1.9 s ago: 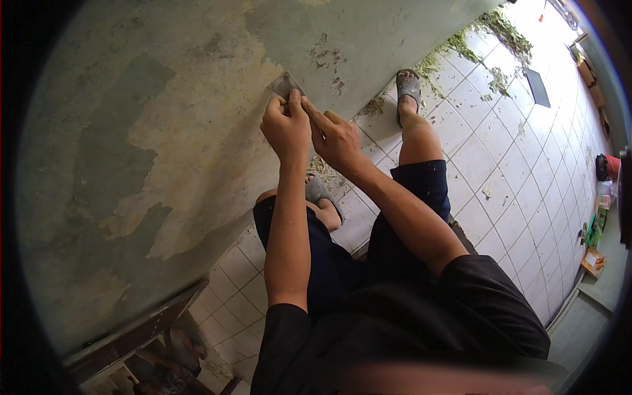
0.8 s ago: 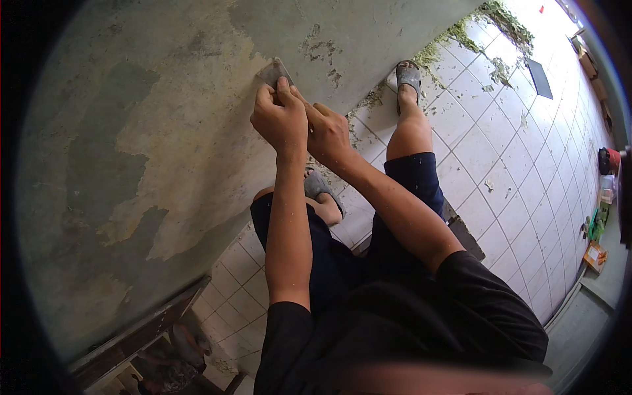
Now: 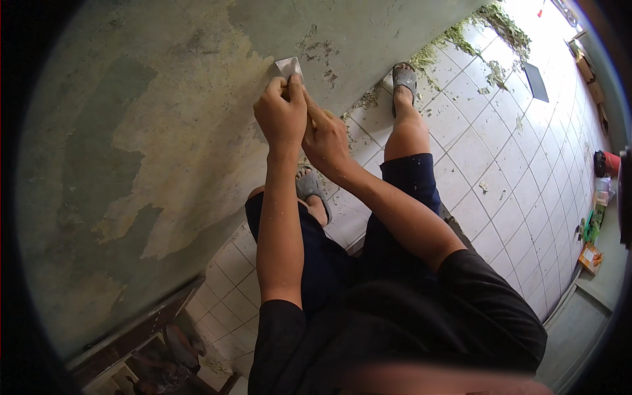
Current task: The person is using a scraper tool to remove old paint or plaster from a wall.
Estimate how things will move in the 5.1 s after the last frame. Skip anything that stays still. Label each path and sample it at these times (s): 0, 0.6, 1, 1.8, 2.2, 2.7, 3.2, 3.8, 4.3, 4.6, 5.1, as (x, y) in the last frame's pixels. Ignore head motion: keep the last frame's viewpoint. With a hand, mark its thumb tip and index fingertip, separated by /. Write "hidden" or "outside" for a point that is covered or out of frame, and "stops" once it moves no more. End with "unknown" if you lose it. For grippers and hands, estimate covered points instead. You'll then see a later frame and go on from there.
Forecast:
metal scraper with wooden handle: (290, 70) (286, 75) (293, 54) (289, 63) (292, 57) (293, 38) (291, 46) (290, 52) stops
left hand: (299, 74)/(293, 92) (293, 78)/(287, 94) (299, 59)/(292, 78) (296, 64)/(288, 84) (298, 60)/(293, 81) (299, 47)/(293, 69) (297, 50)/(292, 72) (294, 56)/(289, 79) (293, 53)/(287, 74) (293, 60)/(289, 84) (294, 56)/(289, 78)
right hand: (305, 115)/(303, 86) (293, 122)/(294, 91) (296, 106)/(302, 73) (295, 111)/(296, 79) (300, 108)/(302, 75) (298, 97)/(303, 60) (297, 102)/(300, 66) (298, 107)/(301, 71) (294, 104)/(298, 68) (296, 112)/(299, 75) (297, 108)/(299, 71)

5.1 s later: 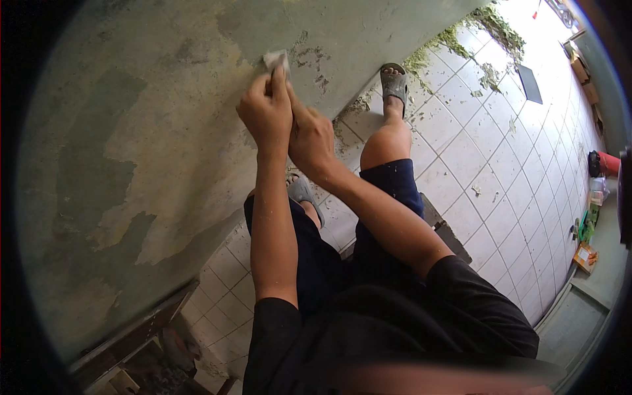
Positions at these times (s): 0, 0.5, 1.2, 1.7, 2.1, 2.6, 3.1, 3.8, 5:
metal scraper with wooden handle: (276, 63) (273, 71) (280, 50) (276, 53) (276, 61) (277, 42) (274, 44) (275, 51) (266, 69)
left hand: (282, 63)/(277, 86) (278, 72)/(276, 96) (283, 54)/(279, 80) (282, 55)/(278, 77) (279, 59)/(277, 80) (282, 49)/(277, 74) (279, 49)/(273, 75) (279, 54)/(275, 78) (270, 69)/(270, 95)
right hand: (286, 116)/(287, 79) (286, 124)/(285, 89) (287, 111)/(291, 72) (287, 111)/(289, 73) (285, 114)/(286, 77) (288, 105)/(289, 67) (282, 107)/(285, 69) (285, 113)/(287, 74) (281, 129)/(279, 90)

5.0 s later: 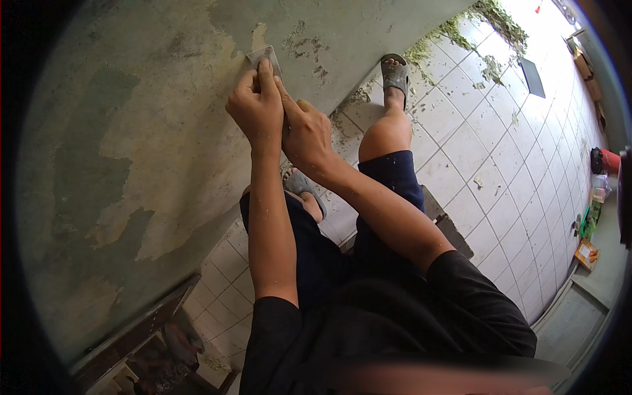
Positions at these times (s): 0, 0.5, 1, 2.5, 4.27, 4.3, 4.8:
metal scraper with wooden handle: (264, 59) (265, 65) (263, 60) (263, 51) (256, 52) (256, 50) (248, 64)
left hand: (268, 59)/(268, 85) (268, 63)/(268, 90) (269, 59)/(266, 85) (268, 51)/(266, 79) (259, 49)/(257, 79) (260, 46)/(257, 76) (249, 65)/(252, 89)
right hand: (280, 119)/(278, 79) (279, 122)/(279, 83) (279, 120)/(278, 80) (280, 111)/(278, 72) (269, 113)/(269, 73) (269, 111)/(270, 70) (266, 127)/(263, 85)

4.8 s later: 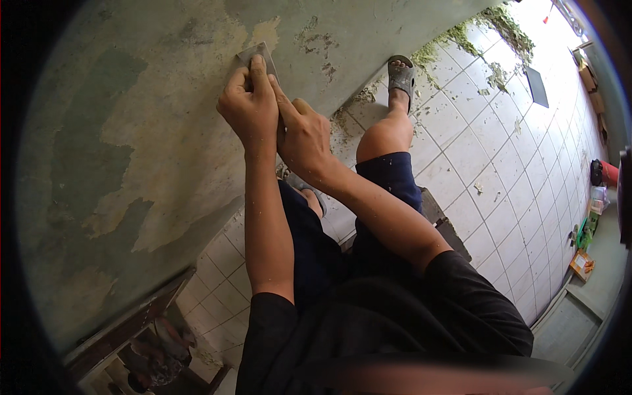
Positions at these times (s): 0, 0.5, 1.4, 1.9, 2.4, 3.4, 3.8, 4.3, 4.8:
metal scraper with wooden handle: (258, 57) (270, 15) (263, 46) (257, 45) (249, 35) (266, 35) (266, 33) (265, 35) (271, 34)
left hand: (259, 58)/(261, 82) (280, 21)/(269, 52) (270, 39)/(268, 70) (262, 41)/(262, 69) (252, 34)/(254, 60) (268, 31)/(266, 62) (268, 30)/(264, 62) (274, 30)/(267, 62) (279, 27)/(272, 59)
right hand: (273, 122)/(272, 79) (278, 90)/(287, 44) (283, 104)/(282, 62) (277, 107)/(275, 65) (271, 100)/(266, 57) (283, 95)/(277, 57) (284, 94)/(278, 57) (285, 91)/(281, 55) (289, 86)/(285, 50)

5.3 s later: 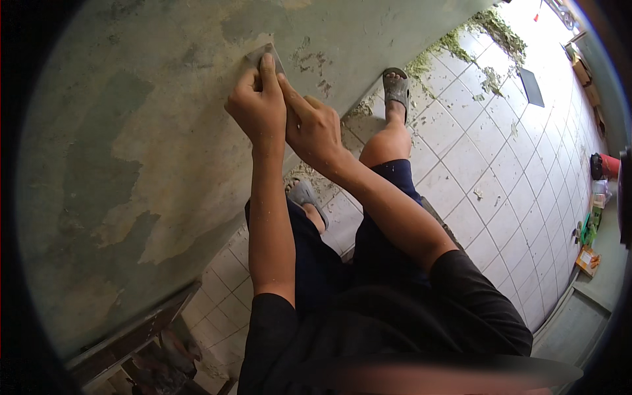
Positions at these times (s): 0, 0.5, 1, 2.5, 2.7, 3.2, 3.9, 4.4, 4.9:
metal scraper with wooden handle: (265, 57) (315, 38) (250, 90) (267, 53) (267, 52) (272, 42) (264, 50) (268, 38) (257, 52)
left hand: (273, 47)/(269, 75) (271, 79)/(298, 90) (254, 121)/(293, 113) (288, 115)/(293, 127) (285, 114)/(291, 124) (291, 100)/(291, 118) (284, 107)/(290, 119) (285, 98)/(292, 111) (278, 109)/(287, 121)
right hand: (286, 103)/(281, 69) (316, 77)/(330, 57) (262, 109)/(277, 106) (269, 49)/(262, 69) (268, 49)/(261, 69) (274, 41)/(266, 61) (266, 45)/(261, 67) (272, 34)/(266, 56) (257, 47)/(253, 68)

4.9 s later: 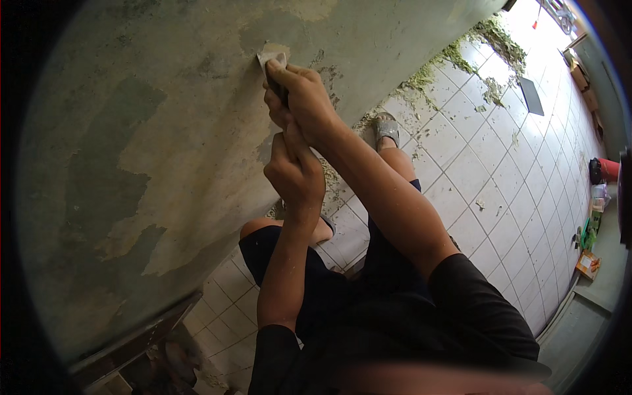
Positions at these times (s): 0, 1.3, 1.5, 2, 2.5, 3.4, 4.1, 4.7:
metal scraper with wooden handle: (274, 65) (274, 63) (273, 57) (276, 50) (266, 67) (279, 33) (316, 81) (279, 81)
left hand: (295, 125)/(302, 136) (288, 126)/(299, 139) (288, 121)/(298, 134) (292, 116)/(301, 131) (287, 123)/(297, 135) (278, 92)/(273, 126) (265, 133)/(298, 154) (251, 146)/(269, 158)
right hand: (274, 59)/(269, 81) (273, 57)/(267, 82) (273, 54)/(268, 78) (273, 48)/(268, 74) (268, 56)/(266, 83) (292, 27)/(274, 46) (309, 71)/(313, 85) (281, 82)/(277, 109)

